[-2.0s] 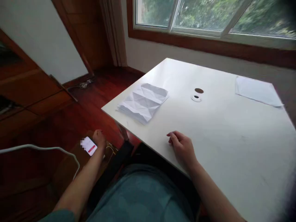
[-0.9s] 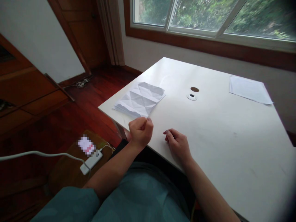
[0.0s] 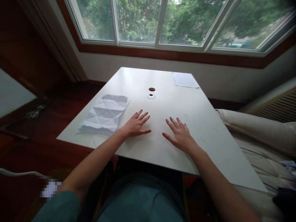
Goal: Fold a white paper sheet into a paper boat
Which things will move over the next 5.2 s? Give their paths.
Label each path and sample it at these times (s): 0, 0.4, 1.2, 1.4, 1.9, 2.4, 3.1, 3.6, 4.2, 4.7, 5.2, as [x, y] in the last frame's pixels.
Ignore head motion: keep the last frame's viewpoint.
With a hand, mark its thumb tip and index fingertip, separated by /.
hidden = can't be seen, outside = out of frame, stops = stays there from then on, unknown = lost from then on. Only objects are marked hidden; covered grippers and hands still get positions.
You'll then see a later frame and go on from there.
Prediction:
creased white paper sheet: [105, 113] [105, 113] [105, 113] [105, 113] [105, 113] [105, 113] [108, 114] [112, 114] [151, 121] [157, 121] [157, 123]

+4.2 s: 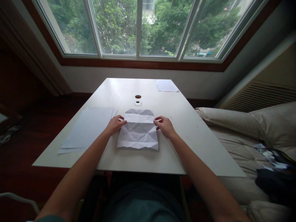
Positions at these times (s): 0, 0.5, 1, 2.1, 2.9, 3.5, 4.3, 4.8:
creased white paper sheet: [139, 128] [144, 127] [145, 129] [145, 128] [142, 129] [143, 130] [140, 131] [138, 132]
left hand: [128, 122]/[125, 120] [134, 122]/[131, 120] [133, 123]/[131, 122] [126, 125]/[133, 122] [131, 123]/[129, 118] [132, 127]/[132, 119] [130, 122]/[129, 117] [122, 123]/[122, 118]
right hand: [154, 122]/[155, 121] [161, 124]/[161, 122] [158, 124]/[159, 119] [158, 126]/[157, 124] [156, 125]/[157, 124] [161, 128]/[154, 121] [154, 128]/[154, 125] [152, 131]/[147, 126]

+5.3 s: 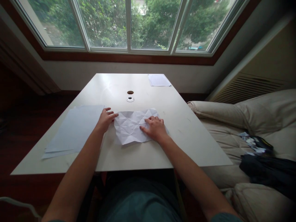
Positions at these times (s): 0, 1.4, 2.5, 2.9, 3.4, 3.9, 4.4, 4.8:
creased white paper sheet: [135, 126] [135, 122] [136, 122] [136, 121] [136, 121] [135, 121] [135, 120] [134, 116]
left hand: [119, 114]/[112, 109] [118, 113]/[116, 111] [132, 121]/[129, 115] [135, 125]/[128, 115] [126, 134]/[135, 121] [121, 131]/[129, 124] [124, 126]/[126, 127] [115, 123]/[116, 118]
right hand: [141, 127]/[145, 121] [142, 128]/[139, 120] [149, 122]/[152, 113] [146, 123]/[149, 116] [161, 122]/[154, 113] [159, 133]/[147, 125] [152, 130]/[151, 130] [154, 125]/[153, 125]

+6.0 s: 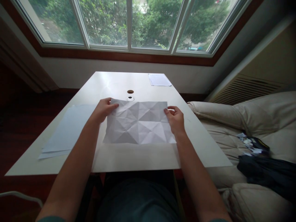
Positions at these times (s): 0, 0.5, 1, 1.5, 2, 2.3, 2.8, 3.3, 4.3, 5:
creased white paper sheet: [138, 122] [135, 130] [135, 129] [135, 129] [135, 128] [136, 129] [143, 129] [150, 129] [144, 128] [144, 128]
left hand: [120, 106]/[119, 103] [118, 111]/[114, 106] [116, 114]/[110, 112] [115, 113]/[112, 112] [116, 106]/[118, 109] [119, 108]/[123, 108] [137, 121]/[142, 117] [144, 134]/[147, 124] [140, 134]/[140, 118] [142, 135]/[141, 119]
right hand: [165, 109]/[167, 109] [158, 115]/[162, 109] [143, 128]/[142, 118] [144, 128]/[143, 118] [147, 120]/[147, 111] [150, 121]/[152, 114] [150, 119]/[153, 113] [163, 111]/[164, 106] [145, 125]/[145, 117] [146, 125]/[145, 118]

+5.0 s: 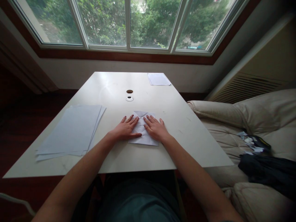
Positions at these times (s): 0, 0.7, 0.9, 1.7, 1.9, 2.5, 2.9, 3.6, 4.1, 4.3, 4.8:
left hand: [140, 135]/[140, 119] [134, 132]/[132, 115] [131, 128]/[128, 113] [135, 133]/[134, 118] [134, 135]/[134, 117] unknown
right hand: [145, 125]/[144, 118] [148, 122]/[148, 120] [148, 123]/[149, 119] [145, 129]/[146, 118] [144, 132]/[145, 117] [146, 133]/[147, 117] unknown

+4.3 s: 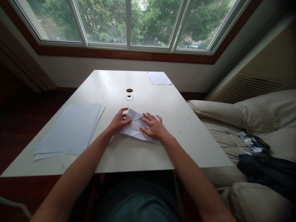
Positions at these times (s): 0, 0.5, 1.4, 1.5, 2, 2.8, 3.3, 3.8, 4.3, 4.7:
creased white paper sheet: [137, 126] [139, 128] [141, 130] [141, 130] [142, 132] [142, 133] [143, 133] [144, 134] stops
left hand: [133, 121]/[129, 109] [135, 120]/[132, 111] [133, 123]/[135, 118] [133, 123]/[135, 118] [133, 124]/[135, 120] [132, 125]/[138, 120] [133, 126]/[143, 121] [133, 130]/[146, 125] [136, 132]/[146, 126] [138, 135]/[147, 127]
right hand: [141, 129]/[140, 118] [144, 121]/[142, 116] [145, 119]/[145, 118] [145, 119]/[145, 118] [148, 120]/[143, 118] [147, 119]/[143, 117] [146, 120]/[143, 116] [146, 120]/[143, 117] [148, 124]/[145, 120] [148, 124]/[144, 120]

